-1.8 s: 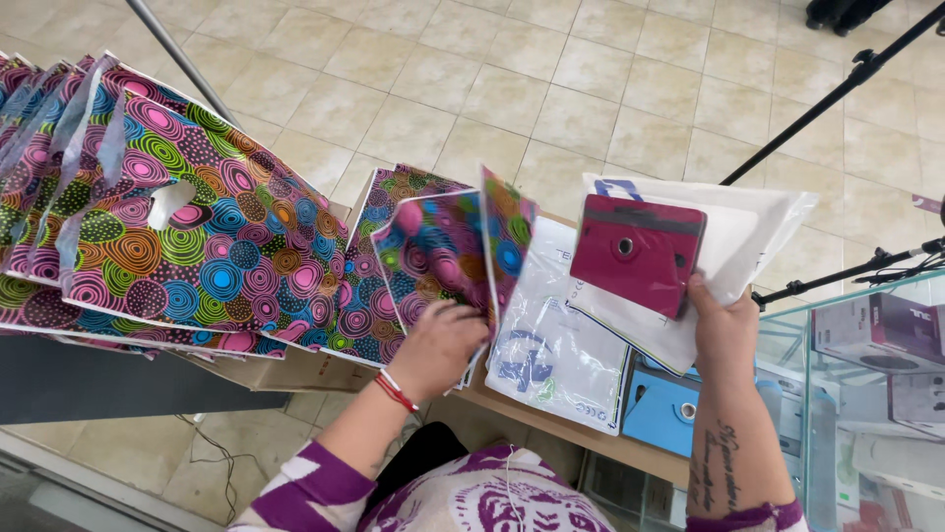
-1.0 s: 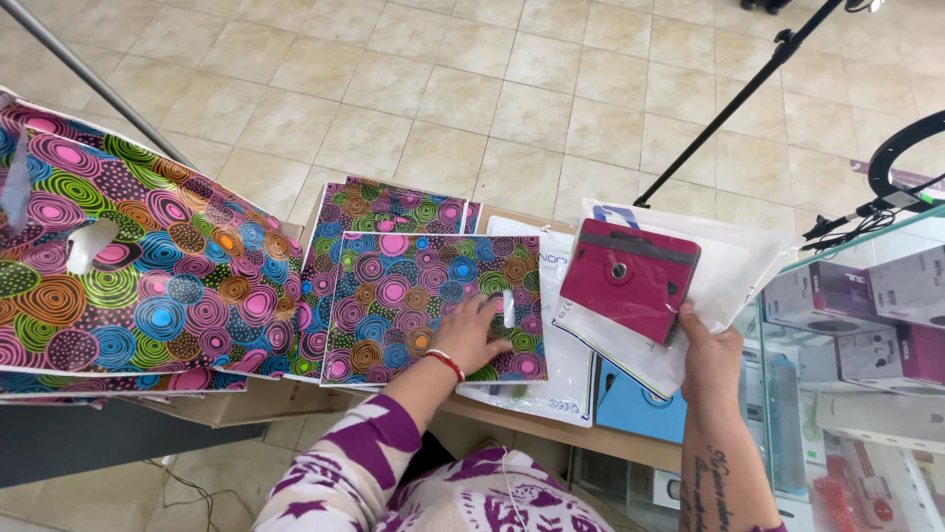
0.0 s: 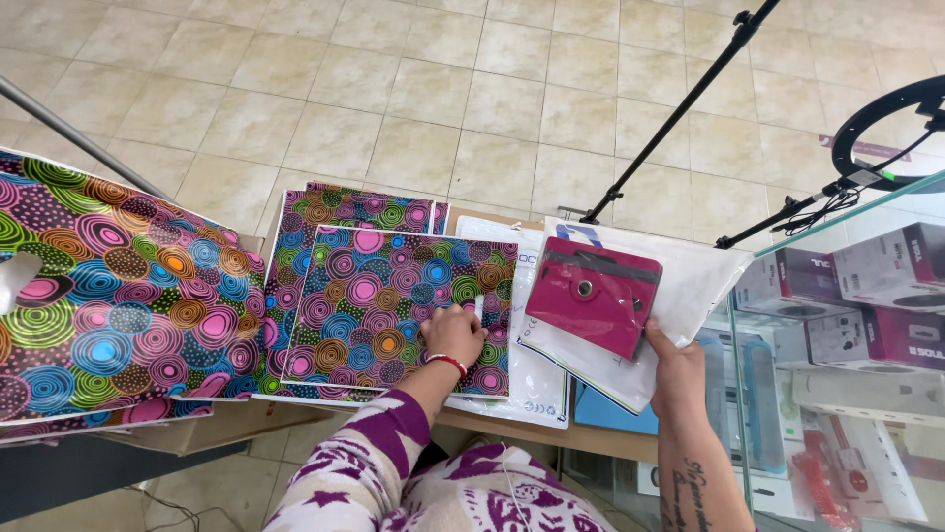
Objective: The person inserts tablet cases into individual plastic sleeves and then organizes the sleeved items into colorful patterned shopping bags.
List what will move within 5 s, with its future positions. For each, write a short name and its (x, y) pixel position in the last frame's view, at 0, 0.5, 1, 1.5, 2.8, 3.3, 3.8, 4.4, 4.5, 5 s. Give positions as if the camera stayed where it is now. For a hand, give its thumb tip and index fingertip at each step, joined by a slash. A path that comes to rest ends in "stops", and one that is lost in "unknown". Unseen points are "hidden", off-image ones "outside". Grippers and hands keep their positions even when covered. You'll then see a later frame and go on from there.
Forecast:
magenta tablet case in plastic sleeve: (616, 303) (612, 310) (587, 327) (580, 296) hidden hidden hidden hidden hidden hidden
colorful patterned shopping bag: (402, 307) (401, 308) (409, 312) (457, 317) (296, 274) (187, 284) (150, 257) (135, 307) stops
white and clear plastic sleeve: (532, 369) (532, 369) (532, 369) (532, 369) (532, 369) (532, 369) (532, 369) (492, 316) (502, 317) (491, 317)
left hand: (484, 330)/(477, 333) (489, 332)/(481, 326) (496, 318)/(488, 303) (533, 337)/(526, 303) (198, 309)/(202, 260) outside (54, 321)/(30, 277) (405, 339)/(415, 333) (421, 338)/(429, 336) (471, 340)/(455, 306)
right hand: (647, 316)/(647, 327) (646, 323)/(647, 332) (627, 331)/(626, 336) (547, 319)/(543, 326) (222, 277)/(224, 260) (217, 333)/(239, 301) (258, 354)/(266, 306) (440, 403)/(455, 349) (467, 424)/(482, 359) (517, 340)/(509, 341)

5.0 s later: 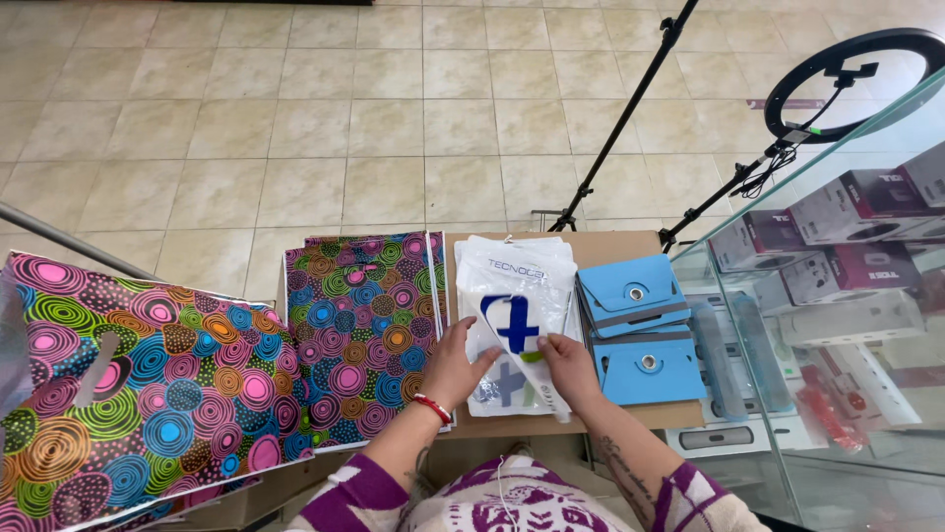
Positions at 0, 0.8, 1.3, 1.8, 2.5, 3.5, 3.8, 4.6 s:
white and clear plastic sleeve: (514, 325) (470, 322) (460, 324) (455, 327) (457, 328) (449, 335) (433, 321) (426, 338)
light blue tablet case: (631, 288) (631, 288) (631, 288) (631, 288) (649, 262) (576, 329) (576, 348) (561, 335)
left hand: (499, 351)/(475, 323) (433, 362)/(426, 318) (538, 334)/(522, 337) (525, 332)/(512, 337) (524, 336)/(518, 337) (507, 352)/(511, 341) (506, 350)/(506, 342) (506, 351)/(504, 348)
right hand: (536, 342)/(529, 345) (538, 350)/(556, 321) (535, 358)/(533, 337) (591, 333)/(610, 303) (663, 283)/(676, 250) (640, 325)/(625, 330) (631, 329)/(617, 342) (613, 322)/(613, 301)

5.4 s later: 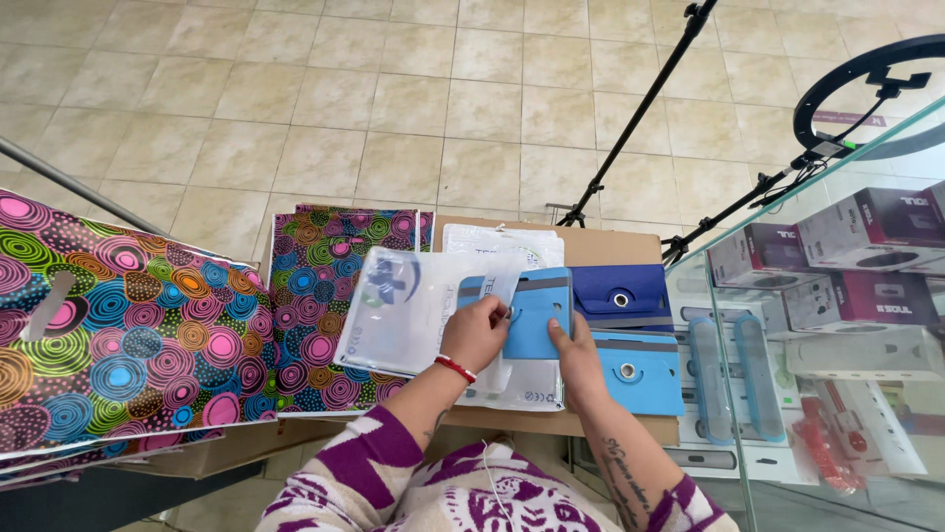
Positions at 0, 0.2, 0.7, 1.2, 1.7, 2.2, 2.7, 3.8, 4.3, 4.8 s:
white and clear plastic sleeve: (425, 313) (445, 287) (405, 254) (436, 300) (456, 288) (465, 290) (463, 302) (458, 318) (447, 320) (448, 307)
light blue tablet case: (520, 312) (490, 289) (357, 257) (440, 315) (457, 300) (466, 304) (464, 315) (458, 328) (445, 328) (436, 316)
left hand: (504, 323)/(505, 318) (498, 299)/(497, 295) (436, 256)/(423, 254) (435, 275)/(429, 276) (435, 281)/(434, 282) (424, 264)/(419, 273) (441, 275)/(436, 288) (420, 303)/(412, 308) (394, 299)/(383, 303) (372, 282)/(368, 285)
right hand: (554, 318)/(560, 306) (509, 310)/(514, 289) (491, 284)/(492, 271) (463, 268)/(455, 264) (489, 270)/(479, 269) (521, 263)/(511, 262) (490, 285)/(485, 276) (509, 299)/(506, 298) (524, 294)/(521, 291) (541, 278)/(546, 274)

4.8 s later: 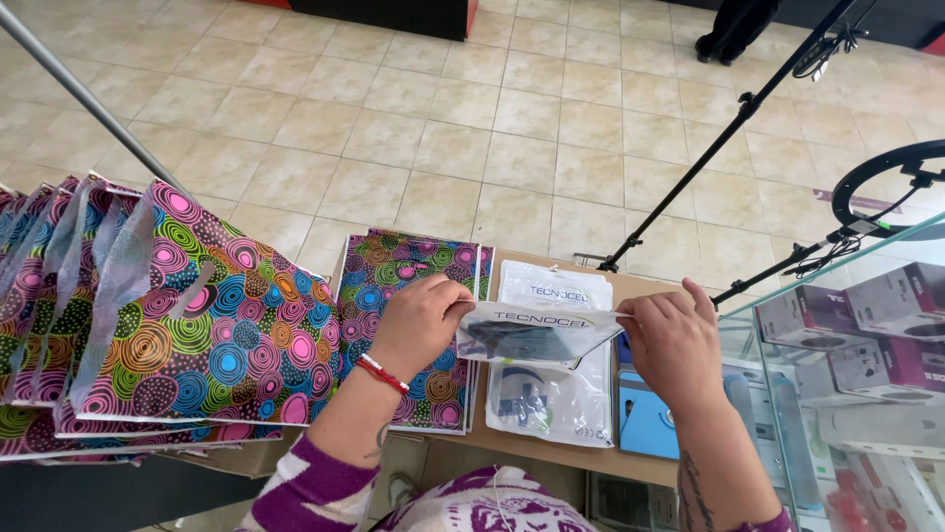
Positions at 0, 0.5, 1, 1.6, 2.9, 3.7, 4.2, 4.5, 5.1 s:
white and clear plastic sleeve: (536, 334) (535, 330) (531, 317) (567, 281) (561, 279) (663, 303) (670, 314) (666, 323) (636, 324)
light blue tablet case: (524, 341) (523, 338) (520, 331) (561, 305) (555, 299) (626, 322) (618, 323) (616, 331) (596, 329)
colorful patterned shopping bag: (387, 296) (387, 296) (387, 296) (404, 325) (374, 249) (450, 334) (456, 335) (451, 330) (443, 329)
left hand: (470, 304)/(467, 306) (471, 302)/(466, 300) (510, 287)/(511, 284) (441, 330)/(417, 319) (379, 318)/(389, 319) (441, 386)/(444, 393) (531, 363)/(521, 355) (529, 371)/(512, 357) (505, 334)/(502, 324)
right hand: (622, 317)/(627, 313) (628, 317)/(634, 314) (565, 337)/(561, 302) (641, 282)/(641, 295) (631, 275)/(630, 287) (721, 317)/(714, 318) (712, 328)/(704, 335) (712, 334)/(704, 336) (701, 335)/(678, 332)

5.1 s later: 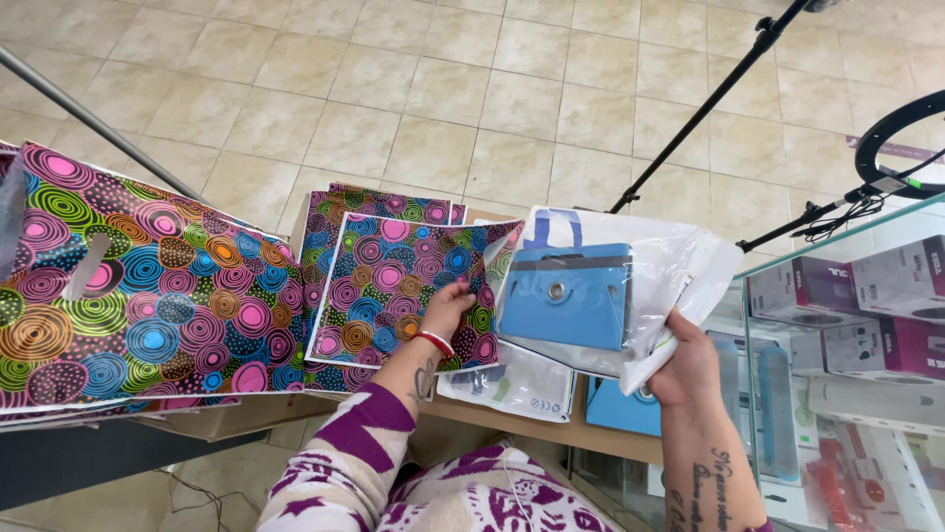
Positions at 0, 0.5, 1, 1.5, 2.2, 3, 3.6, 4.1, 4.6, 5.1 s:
white and clear plastic sleeve: (608, 293) (589, 307) (500, 302) (424, 306) hidden hidden hidden hidden hidden hidden
light blue tablet case: (565, 297) (549, 306) hidden hidden hidden hidden hidden hidden hidden hidden
colorful patterned shopping bag: (409, 293) (438, 296) (465, 292) (404, 294) (176, 286) (174, 285) (166, 295) stops
white and clear plastic sleeve: (517, 384) (517, 384) (517, 384) (517, 384) (517, 384) (517, 384) (490, 311) (497, 303) (493, 298) (451, 319)
left hand: (475, 298)/(473, 287) (495, 296)/(498, 278) (467, 277)/(480, 262) (378, 268)/(391, 261) (146, 326)/(98, 248) (261, 310)/(254, 276) (440, 354)/(443, 347) (474, 358)/(459, 315) (470, 345)/(428, 303) (404, 325)/(376, 292)
right hand: (676, 307)/(653, 302) (622, 309)/(597, 309) (502, 281)/(503, 262) (460, 276)/(480, 228) (203, 318)/(190, 242) (306, 369)/(307, 338) (492, 422)/(492, 356) (498, 354)/(499, 347) (481, 334)/(474, 322) (530, 350)/(549, 325)

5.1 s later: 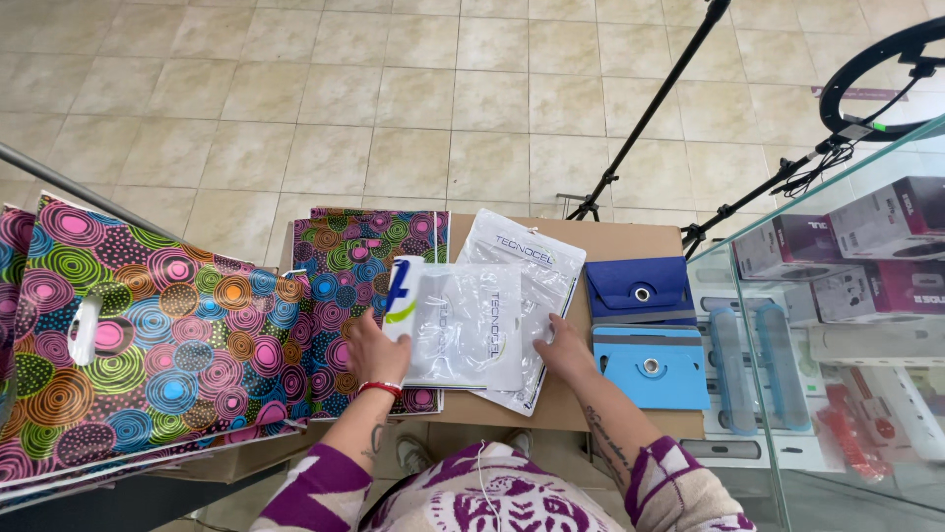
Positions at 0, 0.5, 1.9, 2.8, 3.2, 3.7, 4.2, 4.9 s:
white and clear plastic sleeve: (453, 325) (429, 326) (448, 312) (433, 317) (446, 313) (430, 306) (431, 313) (449, 312)
light blue tablet case: (651, 368) (651, 368) (627, 355) (569, 349) (566, 336) (551, 330) (527, 331) (458, 288)
left hand: (407, 337)/(375, 309) (502, 361)/(493, 346) (503, 361)/(491, 359) (500, 355)/(489, 357) (497, 367)/(493, 368) (477, 358)/(476, 357) (483, 345)/(480, 343) (446, 296)/(442, 309)
right hand: (535, 343)/(550, 315) (534, 355)/(530, 333) (653, 346)/(688, 344) (611, 328)/(627, 325) (612, 322)/(628, 321) (596, 317)/(615, 314) (561, 325)/(583, 315) (536, 278)/(562, 245)

